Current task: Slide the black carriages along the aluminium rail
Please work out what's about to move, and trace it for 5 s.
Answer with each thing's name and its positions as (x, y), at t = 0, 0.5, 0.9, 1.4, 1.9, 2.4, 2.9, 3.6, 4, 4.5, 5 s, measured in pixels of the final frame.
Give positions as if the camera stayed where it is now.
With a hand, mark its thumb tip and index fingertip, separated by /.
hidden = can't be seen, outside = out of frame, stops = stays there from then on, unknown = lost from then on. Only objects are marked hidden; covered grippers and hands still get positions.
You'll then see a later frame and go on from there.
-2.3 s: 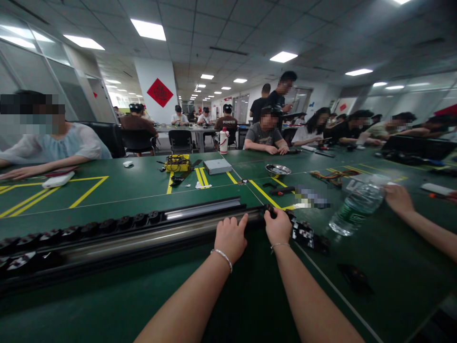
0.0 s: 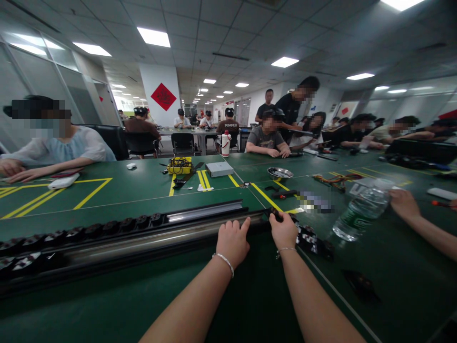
black carriage: hidden hidden hidden hidden hidden hidden hidden (53, 260) (62, 257) (65, 258) (70, 256)
right hand: (273, 215)/(275, 213) (272, 215)/(275, 213) (279, 215)/(282, 215) (275, 216)/(278, 212) (280, 217)/(285, 208) (280, 219)/(283, 208) (206, 235)/(207, 214) (134, 260)/(139, 236) stops

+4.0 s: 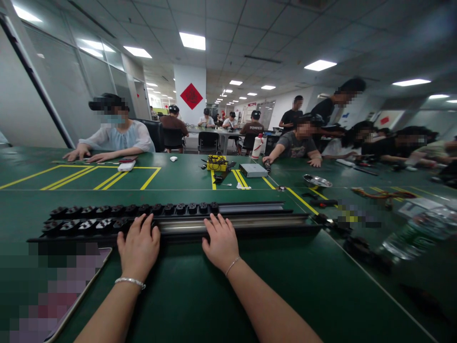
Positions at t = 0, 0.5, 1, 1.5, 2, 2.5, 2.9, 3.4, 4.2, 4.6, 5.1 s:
left hand: (154, 227)/(152, 214) (154, 227)/(155, 215) (158, 227)/(162, 215) (155, 226)/(154, 214) (157, 227)/(154, 215) stops

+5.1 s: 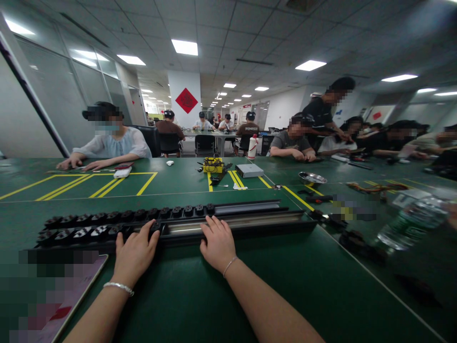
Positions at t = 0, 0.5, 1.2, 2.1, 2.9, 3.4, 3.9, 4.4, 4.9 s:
left hand: (157, 232)/(153, 221) (158, 232)/(154, 220) (157, 233)/(155, 220) (159, 235)/(150, 218) (157, 238)/(157, 224) (160, 240)/(158, 223) (162, 240)/(158, 224) (162, 240)/(158, 224) (162, 241)/(162, 228)

